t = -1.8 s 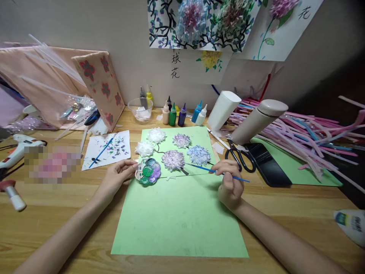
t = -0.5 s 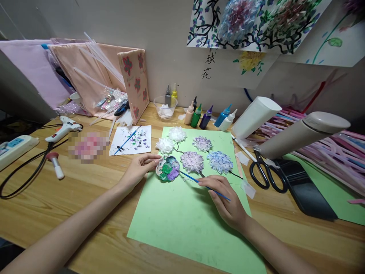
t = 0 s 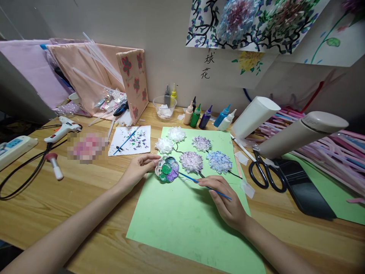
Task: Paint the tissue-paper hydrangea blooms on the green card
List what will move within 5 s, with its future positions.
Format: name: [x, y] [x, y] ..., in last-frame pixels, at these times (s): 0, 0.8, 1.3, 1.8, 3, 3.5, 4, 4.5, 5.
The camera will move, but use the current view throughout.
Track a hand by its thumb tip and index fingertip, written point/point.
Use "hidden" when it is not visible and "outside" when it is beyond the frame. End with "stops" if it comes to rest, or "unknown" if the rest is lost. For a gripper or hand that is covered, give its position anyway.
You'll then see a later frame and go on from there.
blue paintbrush: [204, 185] [230, 178] [231, 181] [229, 179] [203, 185] [206, 185] [205, 185] [214, 182] [226, 174]
right hand: [212, 190]/[200, 185] [234, 181]/[223, 178] [235, 184]/[224, 180] [233, 185]/[222, 178] [210, 192]/[199, 187] [215, 193]/[202, 186] [213, 193]/[201, 185] [223, 190]/[209, 181] [233, 178]/[219, 173]

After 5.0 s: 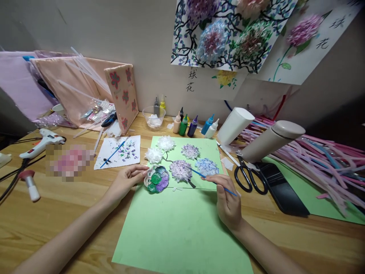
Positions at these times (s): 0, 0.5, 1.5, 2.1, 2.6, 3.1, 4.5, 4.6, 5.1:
blue paintbrush: [212, 181] [207, 182] [176, 192] [186, 188] [204, 176] [197, 187] [187, 187] stops
right hand: [218, 185]/[206, 181] [215, 187]/[204, 182] [180, 197]/[170, 193] [193, 193]/[181, 189] [209, 179]/[198, 178] [204, 191]/[192, 187] [193, 188]/[184, 187] stops

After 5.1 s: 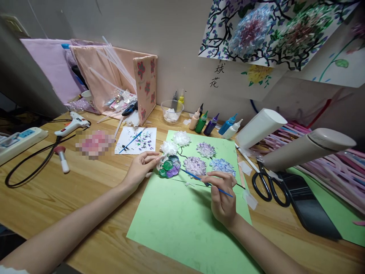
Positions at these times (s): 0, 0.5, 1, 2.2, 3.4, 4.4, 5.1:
blue paintbrush: [206, 182] [242, 183] [241, 181] [225, 188] [218, 190] [238, 178] [239, 180]
right hand: [212, 186]/[201, 182] [255, 188]/[243, 184] [255, 185]/[245, 185] [232, 191]/[222, 189] [227, 197]/[214, 189] [252, 178]/[241, 180] [253, 182]/[241, 184]

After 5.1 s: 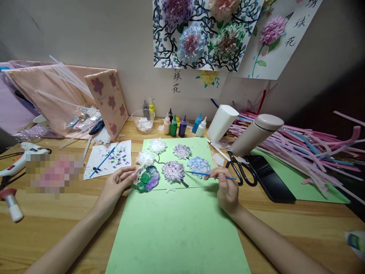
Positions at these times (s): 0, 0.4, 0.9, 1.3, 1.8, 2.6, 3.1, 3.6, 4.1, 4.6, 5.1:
blue paintbrush: [210, 176] [215, 177] [187, 193] [183, 189] [183, 190] [213, 176] [214, 175] [190, 194] [188, 195] stops
right hand: [221, 175]/[212, 179] [228, 178]/[218, 181] [193, 199]/[182, 195] [191, 197]/[180, 192] [191, 197]/[180, 193] [227, 178]/[215, 180] [227, 175]/[217, 179] [197, 198]/[187, 198] [196, 199]/[186, 199] [198, 198]/[187, 198] [194, 199]/[184, 198]

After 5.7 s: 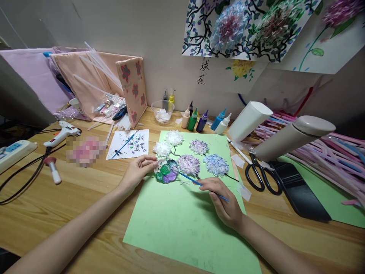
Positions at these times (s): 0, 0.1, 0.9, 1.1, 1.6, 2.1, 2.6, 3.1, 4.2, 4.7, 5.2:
blue paintbrush: [203, 186] [203, 187] [201, 188] [200, 186] [203, 187] [205, 187] [233, 168] [230, 166] [232, 166] [208, 184] [205, 184]
right hand: [212, 193]/[201, 190] [211, 193]/[199, 190] [210, 197]/[199, 193] [207, 195]/[197, 191] [209, 194]/[198, 191] [213, 194]/[202, 191] [255, 169]/[241, 173] [252, 163]/[239, 167] [253, 165]/[238, 168] [221, 190]/[209, 186] [213, 191]/[202, 187]

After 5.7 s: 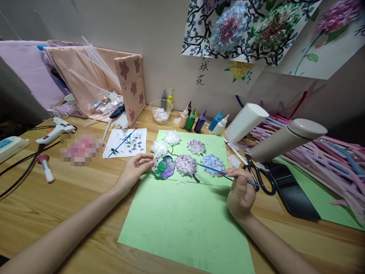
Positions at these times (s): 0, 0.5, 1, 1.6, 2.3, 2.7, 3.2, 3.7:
blue paintbrush: [227, 174] [218, 174] [229, 154] [223, 146] [191, 171] [194, 171] [187, 174] [187, 171]
right hand: [242, 177]/[229, 177] [228, 177]/[217, 177] [239, 152]/[225, 155] [230, 141]/[220, 148] [197, 172]/[188, 174] [200, 172]/[190, 172] [193, 175]/[185, 176] [193, 173]/[184, 174]

